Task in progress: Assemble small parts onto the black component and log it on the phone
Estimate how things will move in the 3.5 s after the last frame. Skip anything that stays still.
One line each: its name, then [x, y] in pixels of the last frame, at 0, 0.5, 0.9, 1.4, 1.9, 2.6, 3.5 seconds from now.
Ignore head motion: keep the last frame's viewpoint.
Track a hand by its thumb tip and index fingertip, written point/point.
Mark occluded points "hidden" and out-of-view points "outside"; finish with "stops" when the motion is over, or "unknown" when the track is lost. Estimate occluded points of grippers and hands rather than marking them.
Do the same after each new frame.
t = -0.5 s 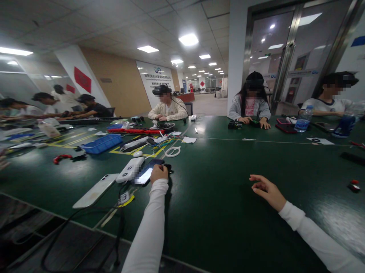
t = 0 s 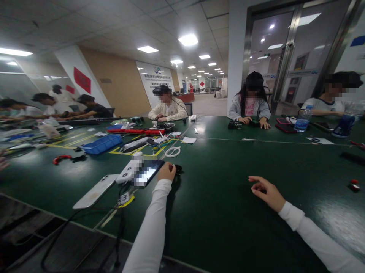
black component: [177, 170] [185, 171] [186, 172] [185, 173] [185, 173] [177, 170] [254, 183]
small metal-tipped part: hidden [181, 168] [183, 168] hidden hidden hidden [250, 179]
left hand: [174, 167]/[173, 167] [182, 169]/[181, 168] [183, 170]/[182, 169] [183, 170]/[182, 170] [183, 172]/[182, 172] [176, 168]/[175, 168] [249, 183]/[250, 179]
right hand: [255, 190]/[250, 178] [204, 185]/[202, 176] [190, 172]/[190, 172] [189, 172]/[189, 172] [188, 173]/[188, 173] [236, 167]/[235, 161] [257, 192]/[251, 171]

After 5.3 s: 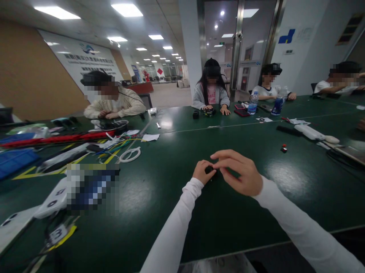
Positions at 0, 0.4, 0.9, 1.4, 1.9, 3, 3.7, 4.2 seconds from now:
black component: [210, 170] [216, 170] [213, 169] [211, 169] [210, 170] [209, 170] [178, 164] [124, 181]
small metal-tipped part: hidden [213, 166] [210, 165] [209, 164] [207, 162] [177, 156] [175, 160] hidden
right hand: [225, 173]/[214, 172] [217, 177]/[213, 158] [216, 174]/[213, 160] [221, 164]/[218, 160] [221, 163]/[218, 161] [221, 163]/[218, 161] [220, 166]/[218, 164] [220, 169]/[218, 166]

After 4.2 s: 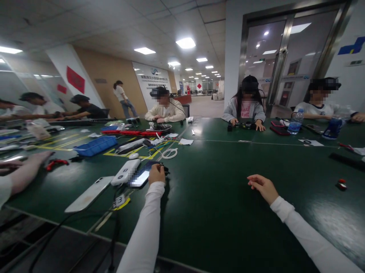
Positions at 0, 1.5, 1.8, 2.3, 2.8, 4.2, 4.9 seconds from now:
black component: [166, 170] [166, 171] [166, 171] [166, 171] [166, 171] [205, 172] [246, 181]
small metal-tipped part: hidden hidden hidden hidden hidden [207, 169] [244, 178]
left hand: [162, 167]/[160, 165] [162, 169]/[159, 169] [163, 169]/[160, 169] [163, 169]/[161, 167] [162, 168]/[161, 167] [206, 171]/[207, 168] [243, 182]/[241, 179]
right hand: [251, 182]/[248, 179] [250, 182]/[248, 179] [250, 183]/[248, 179] [250, 182]/[248, 179] [250, 182]/[248, 179] [249, 182]/[245, 178] [247, 190]/[244, 171]

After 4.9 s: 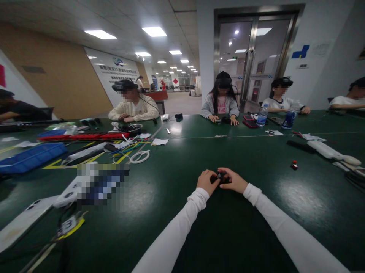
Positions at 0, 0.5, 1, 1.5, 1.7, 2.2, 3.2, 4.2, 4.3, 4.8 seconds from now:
black component: [221, 179] [221, 179] [221, 178] [221, 179] [221, 179] [220, 180] [179, 169] [134, 181] stops
small metal-tipped part: [219, 176] [219, 176] [218, 174] [209, 168] [204, 166] [189, 165] [177, 164] hidden hidden hidden
left hand: [218, 180]/[216, 177] [218, 180]/[219, 177] [217, 179]/[218, 176] [210, 172]/[210, 169] [206, 169]/[205, 167] [191, 166]/[189, 165] [176, 167]/[176, 164] [129, 179]/[124, 181] stops

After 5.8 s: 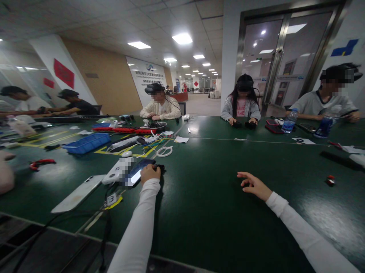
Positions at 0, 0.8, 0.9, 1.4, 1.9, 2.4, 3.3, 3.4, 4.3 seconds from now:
black component: [161, 169] [173, 170] [188, 171] [240, 182] stops
small metal-tipped part: hidden hidden hidden hidden [239, 178] [239, 178] [237, 177] [236, 176] [219, 163]
left hand: [158, 167]/[154, 168] [173, 167]/[173, 166] [190, 169]/[190, 168] [239, 183]/[240, 181] [237, 183]/[238, 180] [237, 183]/[239, 180] [235, 181]/[237, 179] [235, 180]/[236, 177] [218, 165]/[218, 164]

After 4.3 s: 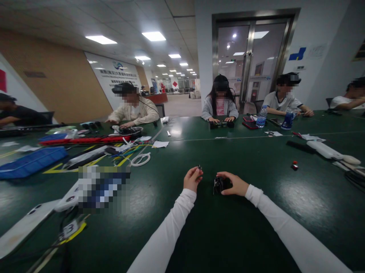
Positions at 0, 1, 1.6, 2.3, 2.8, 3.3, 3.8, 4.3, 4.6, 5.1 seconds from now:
black component: [221, 184] [215, 181] [141, 180] [139, 181] [139, 181] [139, 181] [139, 181] [159, 178] [202, 184] [220, 186]
small metal-tipped part: [200, 168] [211, 176] hidden hidden hidden hidden hidden hidden hidden [218, 183]
left hand: [199, 169]/[199, 168] [211, 178]/[212, 176] [138, 177]/[135, 176] [134, 178]/[132, 179] [135, 178]/[132, 180] [137, 178]/[133, 179] [137, 178]/[135, 180] [159, 176]/[159, 175] [205, 183]/[206, 180] [216, 187]/[219, 185]
right hand: [224, 195]/[218, 174] [224, 187]/[220, 171] [225, 186]/[220, 174] [225, 187]/[220, 176] [224, 188]/[220, 176] [224, 188]/[220, 176] [224, 188]/[220, 177] [224, 188]/[219, 176] [223, 195]/[217, 174] [222, 197]/[216, 175]

